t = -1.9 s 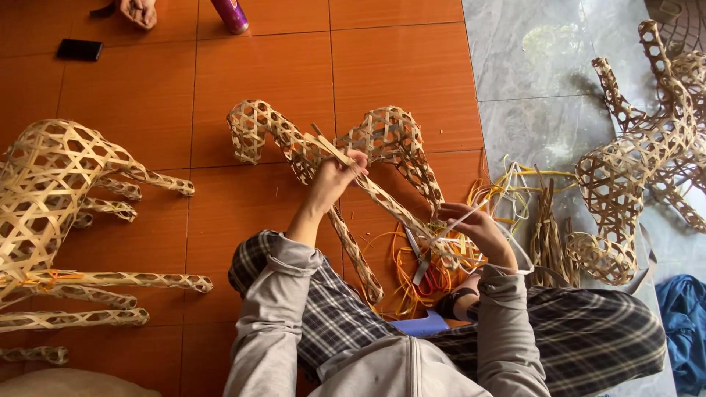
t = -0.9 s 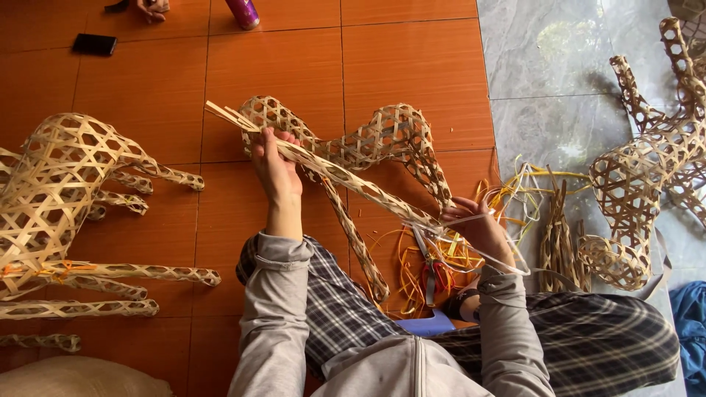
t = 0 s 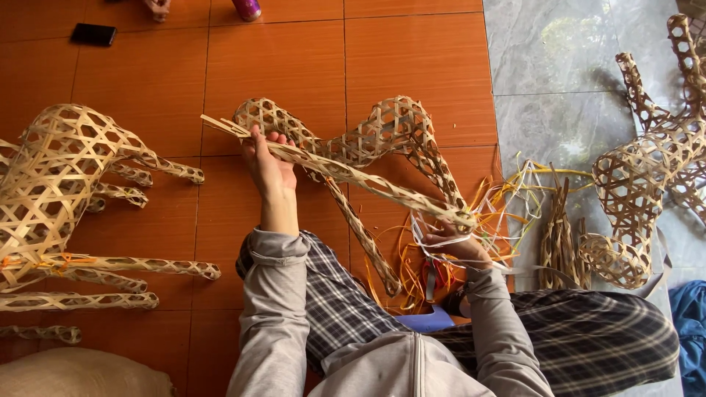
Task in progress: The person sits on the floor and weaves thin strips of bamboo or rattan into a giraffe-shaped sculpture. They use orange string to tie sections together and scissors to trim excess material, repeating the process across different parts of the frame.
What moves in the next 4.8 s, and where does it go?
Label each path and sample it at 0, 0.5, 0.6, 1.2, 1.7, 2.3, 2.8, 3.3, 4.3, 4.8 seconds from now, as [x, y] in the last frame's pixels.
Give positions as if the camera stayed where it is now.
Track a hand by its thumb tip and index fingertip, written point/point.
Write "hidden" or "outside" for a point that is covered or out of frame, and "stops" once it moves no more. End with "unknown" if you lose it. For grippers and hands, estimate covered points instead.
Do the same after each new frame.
woven bamboo leg tube: [347, 174] [360, 166] [366, 164] [385, 155] [391, 156] [371, 154] [341, 141] [302, 120] [281, 170] [309, 142]
woven bamboo giraffe sculpture: [351, 146] [351, 146] [351, 146] [351, 146] [351, 146] [351, 146] [351, 146] [351, 146] [395, 100] [394, 74]
white plastic strip: [452, 239] [455, 239] [460, 237] [487, 199] [482, 241] [545, 236] [538, 250] [533, 259] stops
left hand: [252, 130]/[255, 127] [269, 133]/[276, 132] [277, 132]/[286, 133] [276, 131]/[287, 132] [286, 132]/[298, 135] [271, 130]/[280, 129] [256, 131]/[269, 133] [203, 146]/[212, 143] [307, 128]/[294, 112] [331, 129]/[308, 104]
right hand: [425, 238]/[423, 216] [436, 223]/[422, 214] [439, 219]/[424, 210] [503, 198]/[466, 195] [462, 214]/[459, 189] [548, 217]/[540, 202] [542, 213]/[520, 203] [430, 203]/[424, 199] [402, 219]/[405, 201] [378, 237]/[387, 213]

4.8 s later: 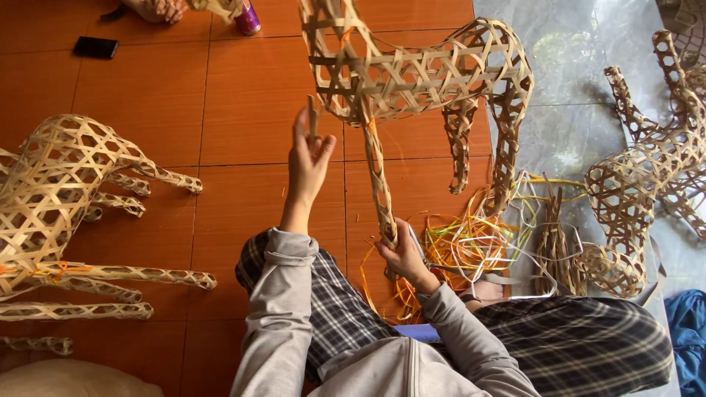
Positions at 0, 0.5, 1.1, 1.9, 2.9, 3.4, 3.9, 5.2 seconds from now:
woven bamboo leg tube: [312, 149] [302, 177] [317, 183] [374, 192] [331, 207] [320, 198] [321, 200] [369, 208]
woven bamboo giraffe sculpture: [397, 83] [368, 101] [368, 105] [497, 141] [494, 160] [484, 158] [483, 158] [490, 153]
left hand: [334, 136]/[312, 111] [307, 126]/[307, 125] [338, 141]/[325, 108] [419, 200]/[417, 160] [411, 196]/[420, 183] [411, 194]/[417, 186] [414, 194]/[415, 188] [427, 185]/[416, 171]
right hand: [378, 244]/[388, 220] [376, 253]/[380, 228] [389, 244]/[390, 229] [493, 172]/[493, 169] [497, 189]/[531, 169] [487, 190]/[521, 171] [483, 189]/[519, 173] [485, 202]/[512, 190]

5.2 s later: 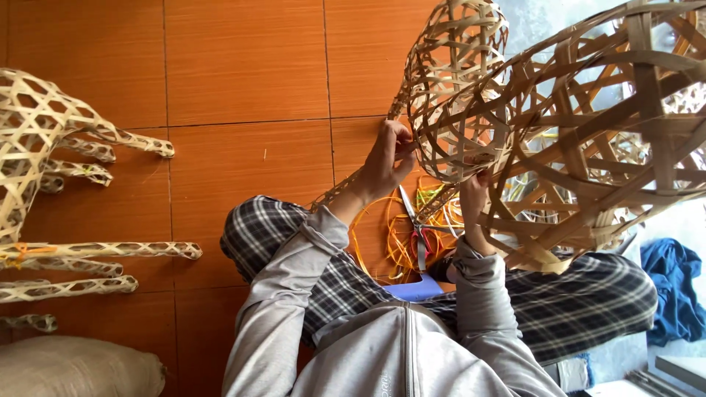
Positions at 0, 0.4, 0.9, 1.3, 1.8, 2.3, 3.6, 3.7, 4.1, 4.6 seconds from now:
woven bamboo leg tube: [355, 179] [380, 168] [338, 155] [341, 145] [348, 155] [352, 167] [366, 161] [362, 170] [371, 164] [381, 152]
woven bamboo giraffe sculpture: [485, 116] [496, 118] [488, 123] [483, 116] [482, 110] [487, 113] [454, 87] [440, 104] [441, 109] [445, 101]
left hand: [416, 153]/[405, 137] [416, 160]/[401, 163] [413, 150]/[413, 145] [434, 161]/[420, 133] [416, 158]/[417, 141] [417, 161]/[402, 163] [385, 119]/[402, 127] [378, 121]/[390, 119] [381, 127]/[399, 133] [387, 131]/[395, 151]
right hand: [475, 168]/[503, 155] [476, 161]/[504, 147] [472, 162]/[513, 135] [483, 157]/[516, 138] [477, 154]/[513, 130] [478, 153]/[516, 129] [449, 139]/[476, 121] [441, 131]/[459, 117] [444, 112]/[458, 93] [443, 123]/[469, 88]

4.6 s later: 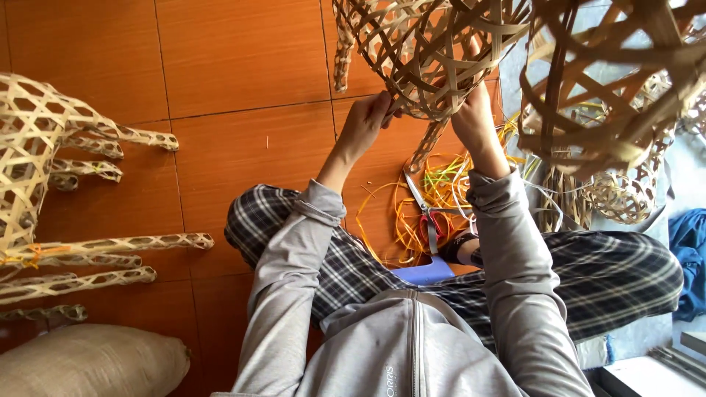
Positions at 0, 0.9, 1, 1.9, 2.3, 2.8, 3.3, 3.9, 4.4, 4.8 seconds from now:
woven bamboo leg tube: [381, 116] [364, 115] [363, 127] [353, 135] [353, 139] [355, 102] hidden hidden hidden hidden
woven bamboo giraffe sculpture: [447, 55] [431, 76] [432, 83] [427, 43] [425, 36] [418, 33] [414, 34] [421, 60] [439, 59] [439, 57]
left hand: [386, 93]/[396, 115] [359, 75]/[370, 106] [360, 81]/[365, 111] [370, 89]/[366, 109] [379, 108]/[375, 108] [393, 95]/[342, 48] [365, 67]/[339, 35] [412, 108]/[419, 84] [428, 106]/[420, 69] [408, 90]/[397, 62]
right hand: [445, 80]/[472, 38] [444, 104]/[453, 85] [442, 98]/[450, 77] [449, 114]/[444, 84] [566, 29]/outside outside [445, 74]/outside [479, 42]/outside [514, 68]/outside [505, 76]/outside

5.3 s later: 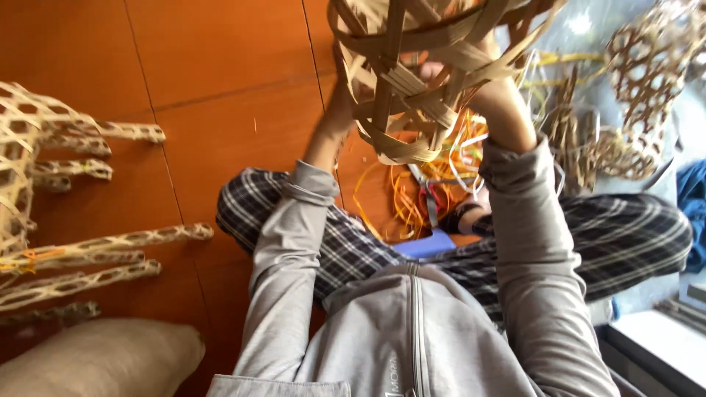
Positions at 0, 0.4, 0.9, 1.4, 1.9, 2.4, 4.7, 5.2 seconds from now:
woven bamboo leg tube: hidden [344, 131] [353, 101] [354, 100] [338, 115] [352, 99] hidden [357, 106]
woven bamboo giraffe sculpture: [414, 61] [428, 86] [454, 91] [442, 69] [400, 63] [426, 48] [422, 34] [428, 75]
left hand: [382, 92]/[362, 41] [357, 72]/[368, 78] [349, 47]/[360, 78] [344, 45]/[358, 74] [337, 34]/[354, 51] [342, 46]/[373, 48] [360, 65]/[363, 92] [347, 35]/[368, 68]
right hand: [435, 85]/[426, 56] [425, 91]/[420, 56] [479, 109]/[474, 82] [498, 112]/[487, 89] [434, 99]/[415, 86] [444, 59]/[421, 58] outside [538, 69]/[508, 30]

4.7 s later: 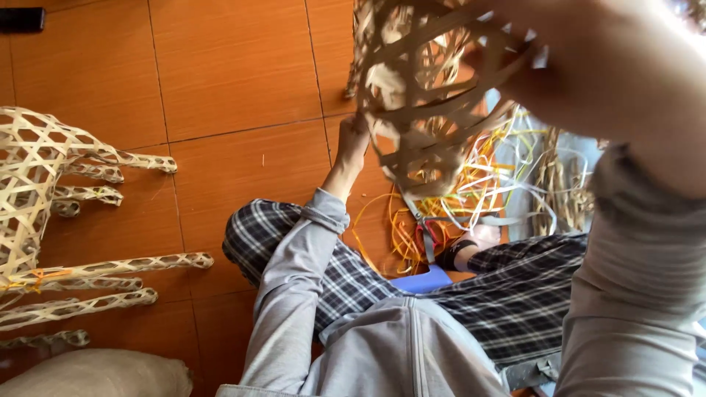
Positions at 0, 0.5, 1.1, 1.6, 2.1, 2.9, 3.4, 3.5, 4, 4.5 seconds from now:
woven bamboo leg tube: hidden [364, 142] [340, 141] [328, 167] [338, 173] [349, 175] [354, 183] [353, 185] [354, 190] [353, 191]
woven bamboo giraffe sculpture: [425, 83] [430, 117] [331, 92] [264, 84] [286, 85] [315, 82] [320, 90] stops
orange string: [384, 229] [384, 229] [384, 229] [384, 229] [384, 229] [417, 153] [431, 137] [410, 145] [371, 166] [352, 152]
tangle of orange, yellow and white strips: [474, 182] [474, 182] [474, 182] [470, 153] [493, 149] [504, 152] stops
left hand: [366, 106]/[369, 130] [356, 82]/[374, 109] [323, 86]/[332, 86] [297, 102]/[315, 105] [316, 110]/[329, 125] [351, 126]/[356, 123] [368, 138]/[352, 120] [369, 143]/[357, 123] [365, 139]/[363, 138] [366, 138]/[363, 137]
right hand: [483, 62]/[454, 14] [529, 115]/[501, 82] [446, 107]/[450, 112] [431, 154]/[426, 154] [488, 155]/[504, 143] [418, 151]/[419, 150] [428, 138]/[426, 131] [409, 149]/[406, 145] [441, 142]/[435, 131] [356, 167]/[356, 155]

